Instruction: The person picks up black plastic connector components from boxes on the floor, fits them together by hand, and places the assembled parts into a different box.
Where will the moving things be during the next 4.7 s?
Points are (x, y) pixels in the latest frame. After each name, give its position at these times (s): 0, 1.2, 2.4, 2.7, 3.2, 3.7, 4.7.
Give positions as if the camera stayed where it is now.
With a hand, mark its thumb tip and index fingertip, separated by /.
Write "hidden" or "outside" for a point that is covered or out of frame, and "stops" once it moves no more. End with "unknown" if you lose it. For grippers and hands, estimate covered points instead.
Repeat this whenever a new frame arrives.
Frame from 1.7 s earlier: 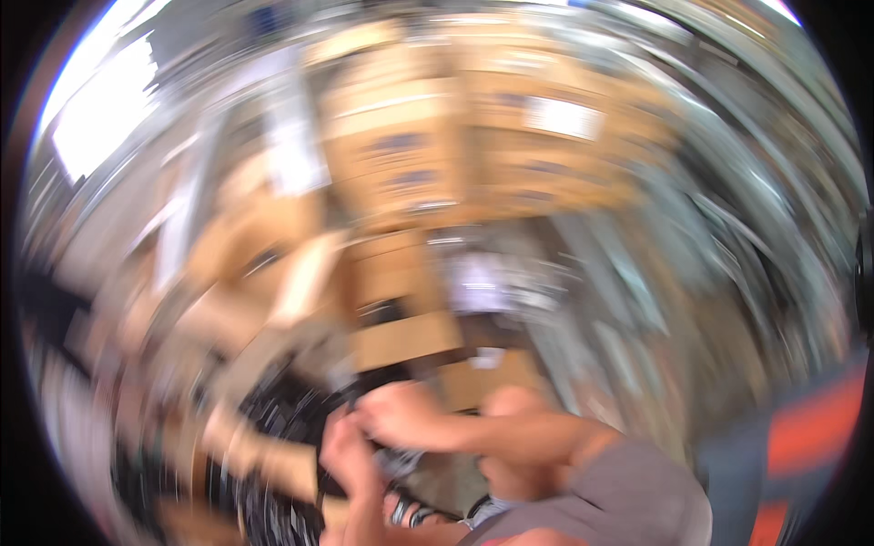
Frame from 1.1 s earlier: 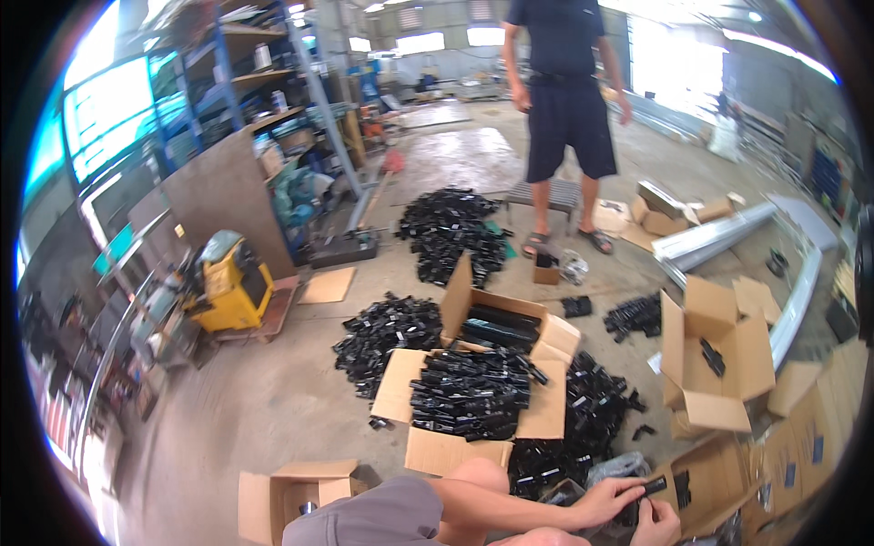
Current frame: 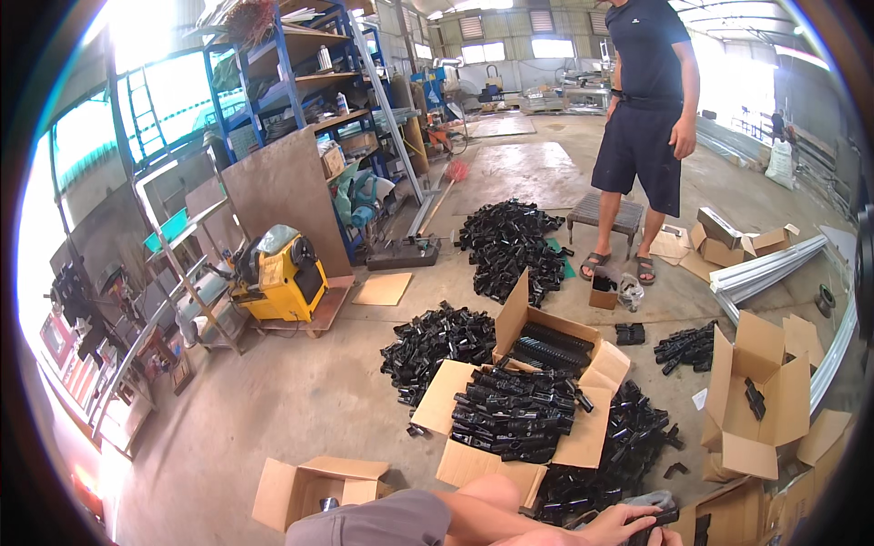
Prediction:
black T-shaped connector: (653, 523) (621, 479) hidden hidden hidden hidden hidden
left hand: (654, 521)/(666, 505) (622, 467)/(628, 472) (632, 533)/(639, 522) (639, 532)/(645, 522) (673, 501)/(675, 492) (711, 413)/(704, 403) (686, 251)/(674, 255)
right hand: (659, 528)/(661, 527) (655, 538)/(657, 531) (631, 542)/(630, 542) (639, 540)/(638, 540) unknown

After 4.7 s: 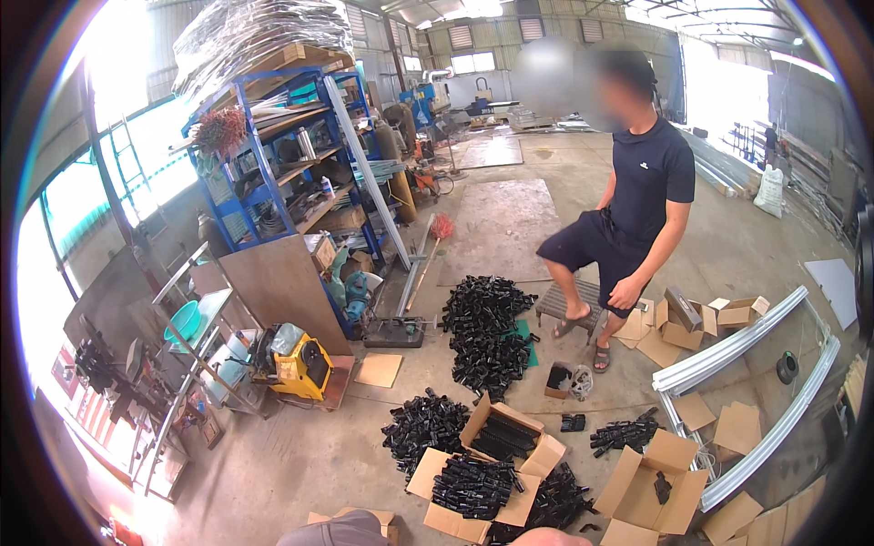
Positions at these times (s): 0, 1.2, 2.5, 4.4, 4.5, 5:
left hand: (513, 512)/(518, 501) (505, 514)/(510, 503) outside outside outside outside
right hand: (544, 526)/(546, 526) (533, 526)/(536, 526) outside outside outside outside

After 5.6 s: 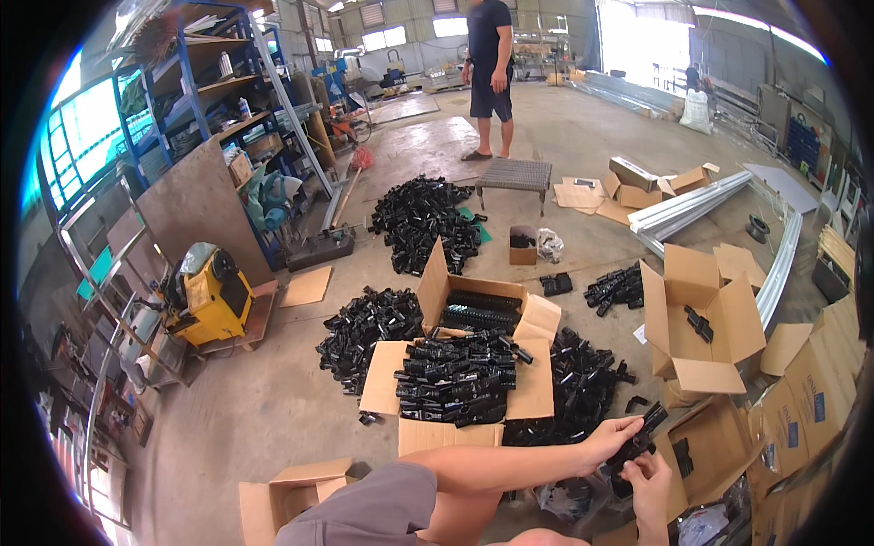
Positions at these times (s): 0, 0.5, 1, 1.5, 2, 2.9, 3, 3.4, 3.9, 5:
black T-shaped connector: (638, 438) (658, 444) (653, 450) (660, 446) (656, 446) (605, 421) (611, 424) (613, 425) (616, 423) (620, 450)
left hand: (643, 422)/(653, 423) (640, 466)/(653, 430) (637, 471)/(652, 448) (640, 475)/(655, 453) (638, 473)/(644, 462) (580, 427)/(592, 411) (582, 429)/(594, 413) (584, 433)/(596, 414) (587, 431)/(595, 417) (600, 454)/(619, 433)
right hand: (641, 457)/(637, 450) (656, 458)/(657, 448) (649, 468)/(677, 444) (673, 462)/(677, 448) (672, 460)/(675, 448) (615, 473)/(619, 472) (612, 470)/(618, 471) (619, 472)/(623, 475) (651, 438)/(656, 428) (621, 459)/(621, 455)

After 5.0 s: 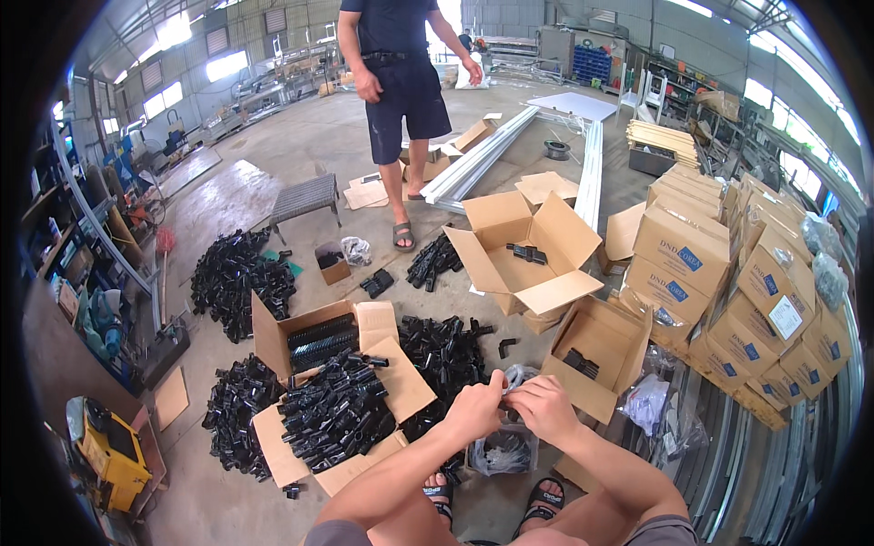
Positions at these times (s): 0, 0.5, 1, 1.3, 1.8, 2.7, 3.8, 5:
black T-shaped connector: (509, 396) (512, 391) (462, 333) (457, 336) (470, 332) (470, 333) (523, 352) (527, 357)
left hand: (495, 409)/(499, 384) (503, 406)/(499, 381) (460, 347)/(459, 351) (452, 351)/(462, 350) (465, 349)/(470, 351) (470, 352)/(474, 354) (525, 379)/(514, 372) (529, 383)/(516, 376)
right hand: (515, 403)/(513, 400) (527, 393)/(526, 384) (510, 453)/(507, 449) (496, 459)/(499, 453) (488, 459)/(495, 454) (497, 421)/(497, 417) (541, 369)/(543, 363) (542, 372)/(542, 368)

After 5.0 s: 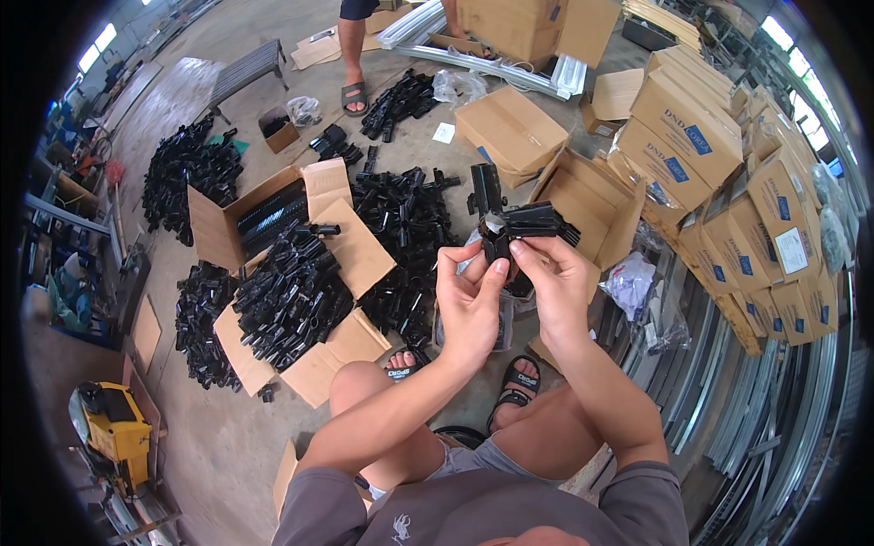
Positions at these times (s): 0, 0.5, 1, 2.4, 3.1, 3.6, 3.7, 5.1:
left hand: (501, 260)/(484, 248) (501, 261)/(485, 250) (504, 265)/(483, 255) (508, 257)/(484, 248) (507, 264)/(485, 254) (508, 266)/(485, 255) (508, 267)/(485, 254) (427, 228)/(418, 236)
right hand: (518, 245)/(518, 239) (516, 252)/(516, 242) (516, 253)/(516, 240) (522, 246)/(522, 237) (523, 255)/(523, 243) (522, 256)/(520, 246) (523, 258)/(521, 248) (563, 231)/(557, 224)

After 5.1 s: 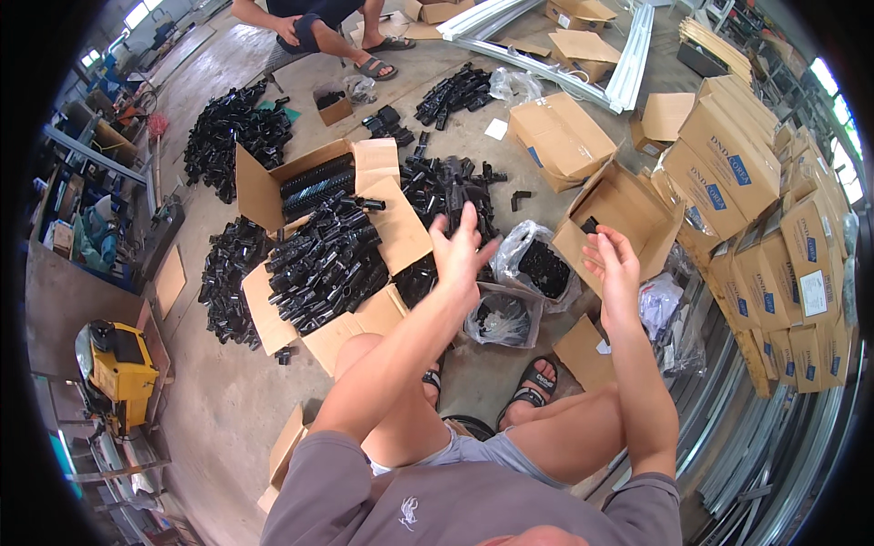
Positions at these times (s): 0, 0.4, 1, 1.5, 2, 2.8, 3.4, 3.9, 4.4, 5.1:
left hand: (477, 214)/(464, 221) (541, 251)/(544, 241) (404, 177)/(428, 212) (322, 454)/(317, 454) (363, 490)/(343, 486) (350, 476)/(335, 495) (295, 449)/(298, 448) (342, 295)/(398, 334) (520, 361)/(524, 330) (519, 391)/(533, 354)
right hand: (605, 236)/(599, 229) (556, 260)/(543, 245) (563, 286)/(565, 296) (589, 299)/(590, 294) (599, 272)/(600, 269) (604, 276)/(608, 271) (572, 291)/(577, 284) (583, 288)/(586, 281) (610, 272)/(616, 270) (580, 208)/(587, 212)

